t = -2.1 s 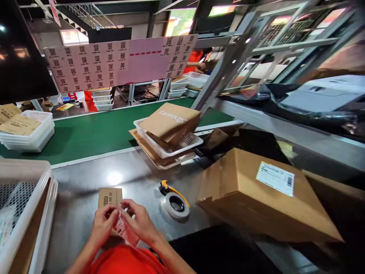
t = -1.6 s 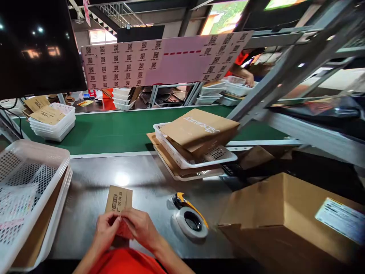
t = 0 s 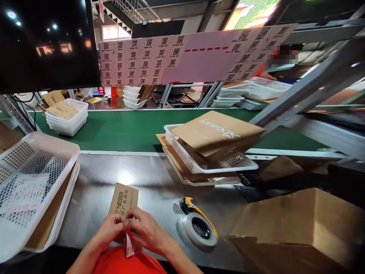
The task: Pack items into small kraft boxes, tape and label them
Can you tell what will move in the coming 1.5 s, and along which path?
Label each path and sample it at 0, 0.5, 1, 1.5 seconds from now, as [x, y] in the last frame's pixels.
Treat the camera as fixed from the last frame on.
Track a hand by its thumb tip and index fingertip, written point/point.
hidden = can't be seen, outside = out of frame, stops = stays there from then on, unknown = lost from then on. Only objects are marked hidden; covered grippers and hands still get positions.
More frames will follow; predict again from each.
white shipping label: [132, 243] [130, 252] [124, 237] [124, 204]
label backing paper: hidden hidden [98, 234] [127, 240]
left hand: [132, 223]/[126, 229] [130, 240]/[128, 243] [92, 233]/[89, 239] [115, 239]/[122, 234]
right hand: [130, 228]/[128, 230] [128, 241]/[127, 244] [137, 225]/[136, 225] [130, 202]/[129, 189]

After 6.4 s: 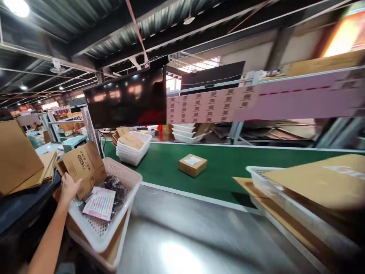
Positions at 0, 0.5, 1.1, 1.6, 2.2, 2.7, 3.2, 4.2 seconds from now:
folding kraft box with printed text: [83, 167] [146, 178] [195, 250] [215, 261] [211, 267] [198, 269] [208, 266] outside
left hand: [79, 177]/[68, 171] [127, 194]/[116, 185] [170, 225]/[184, 221] [181, 222]/[166, 213] [178, 224]/[171, 215] [183, 263]/[181, 255] [184, 252]/[187, 243] [185, 265]/[194, 254]

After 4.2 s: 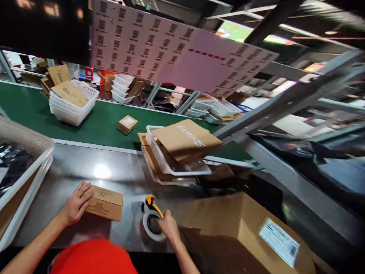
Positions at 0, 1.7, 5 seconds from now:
folding kraft box with printed text: [104, 202] [72, 208] [49, 252]
yellow tape dispenser with tape roll: [154, 220] [101, 197] hidden
left hand: [85, 201]/[93, 191] [78, 180]/[74, 188] unknown
right hand: [162, 218]/[158, 214] [112, 208]/[101, 196] unknown

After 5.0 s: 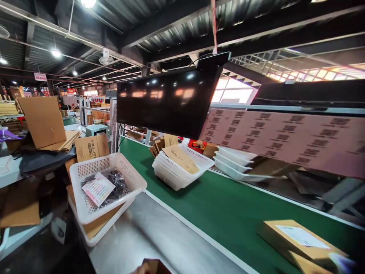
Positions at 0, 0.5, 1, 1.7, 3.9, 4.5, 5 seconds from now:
folding kraft box with printed text: [152, 268] [152, 268] [152, 268] outside outside hidden hidden
colorful printed card: [98, 189] [102, 188] [128, 175] hidden hidden hidden hidden
first bunch of black packets: [117, 184] [117, 184] [117, 184] [115, 184] outside hidden hidden

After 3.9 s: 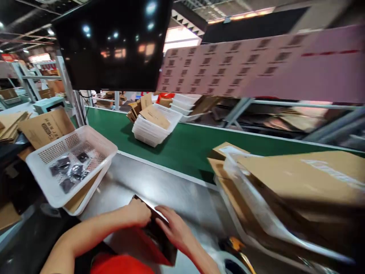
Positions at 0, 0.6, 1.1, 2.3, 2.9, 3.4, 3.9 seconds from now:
yellow tape dispenser with tape roll: [235, 260] [235, 260] [235, 260] [235, 260] [235, 260] [235, 260] [211, 267]
second bunch of black packets: [70, 170] [72, 171] [69, 167] hidden [150, 236] hidden hidden
left hand: [148, 225]/[151, 226] [66, 191]/[74, 159] [67, 170]/[69, 166] [137, 196]/[141, 193] [148, 242]/[140, 229] [140, 223]/[149, 217] [135, 223]/[146, 217]
right hand: [156, 217]/[149, 209] [78, 183]/[74, 159] [74, 169]/[74, 165] unknown

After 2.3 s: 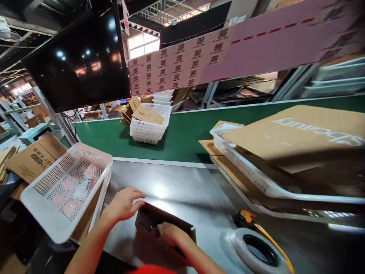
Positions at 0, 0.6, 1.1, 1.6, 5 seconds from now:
folding kraft box with printed text: [164, 231] [170, 237] [171, 238] [176, 242] [173, 245]
yellow tape dispenser with tape roll: [258, 246] [258, 246] [258, 246] [239, 256] outside
left hand: [143, 203]/[146, 199] [170, 250]/[158, 237] [156, 231]/[163, 221] [152, 233]/[161, 222] [152, 209]/[151, 225]

